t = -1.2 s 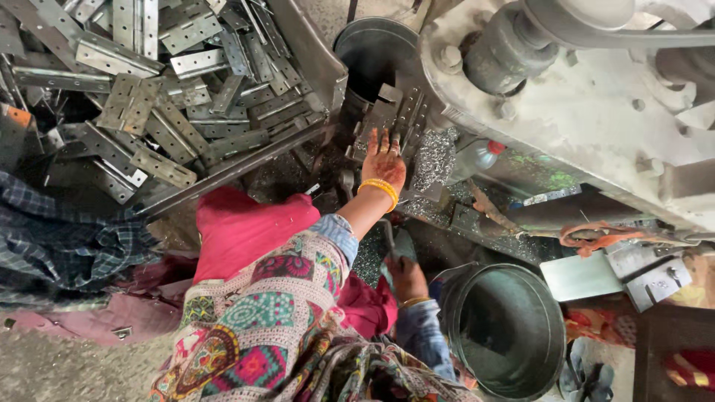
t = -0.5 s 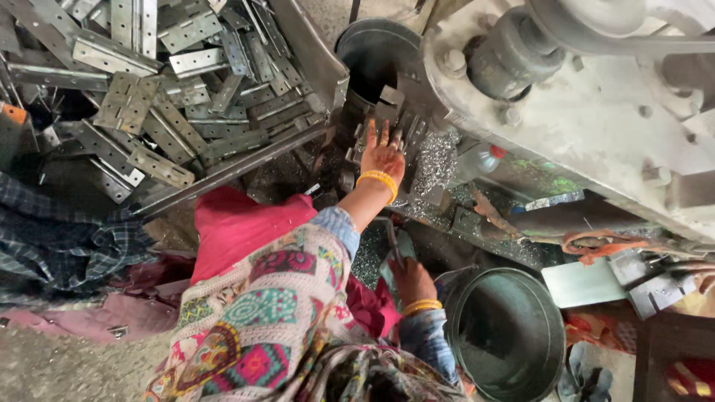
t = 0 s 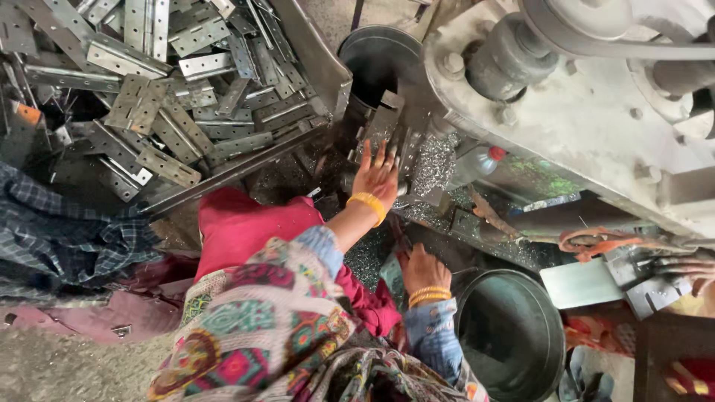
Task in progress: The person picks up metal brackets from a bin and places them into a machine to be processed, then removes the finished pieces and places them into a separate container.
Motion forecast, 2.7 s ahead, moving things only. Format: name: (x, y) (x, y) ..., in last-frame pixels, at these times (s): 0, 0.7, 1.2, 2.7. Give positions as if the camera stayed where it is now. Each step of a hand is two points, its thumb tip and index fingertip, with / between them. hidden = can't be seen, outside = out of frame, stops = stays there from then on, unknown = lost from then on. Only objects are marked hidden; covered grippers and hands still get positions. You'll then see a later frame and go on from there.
metal hinge bracket with holes: (402, 156) (390, 180) (401, 158) (401, 126)
metal machine lever handle: (400, 239) (406, 237) (397, 245) (391, 260)
left hand: (390, 176)/(395, 156) (391, 191)/(391, 173) (397, 170)/(401, 149) (380, 129)/(381, 114)
right hand: (398, 256)/(414, 260) (402, 253)/(420, 253) (394, 257)/(404, 262) (386, 266)/(398, 264)

